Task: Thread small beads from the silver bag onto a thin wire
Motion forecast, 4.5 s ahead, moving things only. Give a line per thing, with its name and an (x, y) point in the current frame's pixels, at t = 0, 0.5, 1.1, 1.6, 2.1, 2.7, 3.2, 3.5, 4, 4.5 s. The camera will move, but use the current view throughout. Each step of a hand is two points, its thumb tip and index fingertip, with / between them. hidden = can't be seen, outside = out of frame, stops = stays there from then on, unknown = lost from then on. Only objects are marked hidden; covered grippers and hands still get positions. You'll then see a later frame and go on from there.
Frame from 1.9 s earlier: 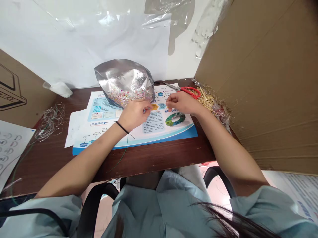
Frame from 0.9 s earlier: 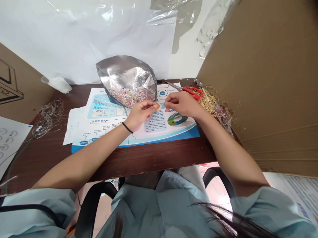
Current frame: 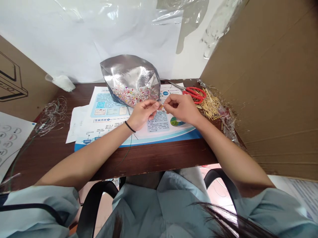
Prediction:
left hand: (162, 103)/(159, 108) (163, 104)/(159, 108) (163, 104)/(159, 108) (162, 103)/(159, 108) (163, 106)/(160, 109) (162, 105)/(160, 108) (163, 106)/(159, 110) (163, 105)/(158, 110) (152, 96)/(147, 102) (155, 99)/(151, 104)

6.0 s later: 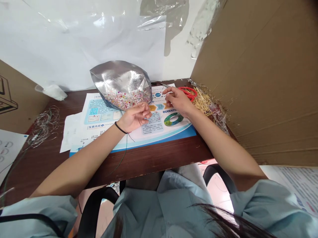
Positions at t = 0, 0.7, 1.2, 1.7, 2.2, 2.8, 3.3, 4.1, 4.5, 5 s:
thin beading wire: (156, 103) (153, 101) (153, 108) (152, 108) (153, 107) (153, 107) (153, 107) (150, 110) (146, 112) (145, 112)
left hand: (148, 107)/(144, 110) (146, 96)/(142, 105) (154, 108)/(153, 112) (137, 97)/(136, 101) (126, 103)/(129, 103) (124, 110)/(126, 109) (126, 105)/(125, 105) (140, 114)/(139, 115) (139, 114)/(140, 117) (138, 109)/(137, 115)
right hand: (166, 96)/(164, 94) (164, 98)/(163, 98) (150, 113)/(153, 111) (153, 108)/(155, 111) (153, 107)/(157, 108) (153, 107)/(156, 109) (153, 107)/(156, 109) (151, 106)/(154, 110) (149, 112)/(150, 114) (148, 113)/(149, 115)

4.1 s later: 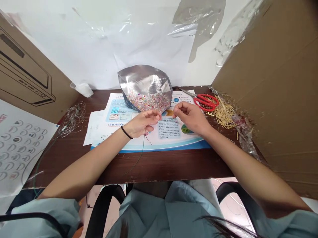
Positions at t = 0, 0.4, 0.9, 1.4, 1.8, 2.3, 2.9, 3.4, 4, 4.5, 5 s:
small pink bead: (158, 118) (156, 118) (157, 116) (144, 106) hidden hidden hidden hidden hidden hidden hidden
left hand: (161, 118)/(159, 118) (161, 117)/(160, 120) (159, 112)/(157, 118) (142, 107)/(144, 108) (142, 105)/(144, 107) (151, 107)/(155, 108) (150, 102)/(153, 100) (147, 97)/(151, 98) (149, 98)/(154, 96) (148, 98)/(154, 96) (151, 99)/(154, 96)
right hand: (173, 111)/(175, 114) (170, 116)/(170, 118) (169, 117)/(169, 119) (173, 113)/(171, 112) (172, 113)/(171, 113) (175, 112)/(173, 112) (174, 114)/(172, 113) stops

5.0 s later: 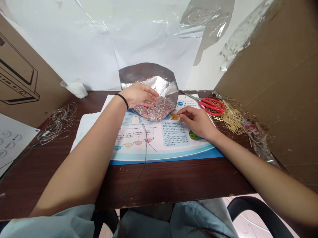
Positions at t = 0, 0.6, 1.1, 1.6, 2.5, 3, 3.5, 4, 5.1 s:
left hand: (155, 100)/(158, 97) (152, 98)/(156, 79) (177, 116)/(175, 121) (177, 116)/(176, 116) (178, 115)/(178, 117) (176, 118)/(176, 116) (177, 118)/(178, 115) (179, 116)/(177, 117) (179, 115)/(177, 118)
right hand: (179, 116)/(177, 117) (181, 112)/(179, 113) (183, 111)/(179, 111) (182, 111)/(181, 113) (180, 115)/(182, 119) (181, 115)/(184, 120) (182, 117)/(182, 120) (183, 118)/(181, 120) (179, 118)/(178, 120)

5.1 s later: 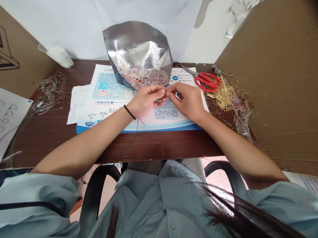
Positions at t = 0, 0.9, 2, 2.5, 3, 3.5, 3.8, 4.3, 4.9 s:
thin beading wire: (166, 91) (165, 95) (166, 93) (166, 87) (166, 86) (165, 85) (169, 88) (170, 92) (176, 89)
left hand: (168, 90)/(166, 93) (170, 90)/(165, 97) (169, 90)/(166, 96) (149, 72)/(149, 81) (153, 73)/(152, 84) (158, 75)/(160, 87) (169, 87)/(163, 94) (171, 91)/(166, 97) (169, 98)/(172, 96)
right hand: (168, 93)/(167, 95) (164, 95)/(167, 96) (166, 94)/(168, 96) (175, 94)/(178, 95) (178, 92)/(175, 92) (175, 87)/(173, 89) (171, 86)/(171, 93) (168, 96)/(170, 95) (174, 88)/(177, 90)

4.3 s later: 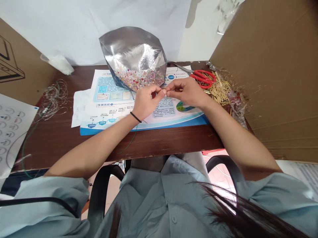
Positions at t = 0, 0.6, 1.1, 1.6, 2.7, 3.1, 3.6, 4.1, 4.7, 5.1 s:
thin beading wire: (165, 91) (172, 88) (169, 89) (165, 86) (163, 88) (162, 90) (162, 91) (161, 90) (159, 90) (161, 88)
left hand: (166, 90)/(162, 96) (165, 97)/(168, 95) (165, 96)/(165, 98) (163, 90)/(160, 91) (165, 90)/(161, 93) (165, 91)/(161, 94) (165, 91)/(161, 94) (163, 89)/(158, 93) (151, 75)/(150, 83) (155, 79)/(151, 86)
right hand: (164, 95)/(166, 94) (170, 87)/(173, 89) (170, 87)/(171, 89) (168, 86)/(170, 90) (166, 91)/(167, 94) (165, 91)/(165, 94) (163, 93)/(162, 93) (166, 93)/(164, 95) (170, 99)/(168, 100) (173, 90)/(168, 93)

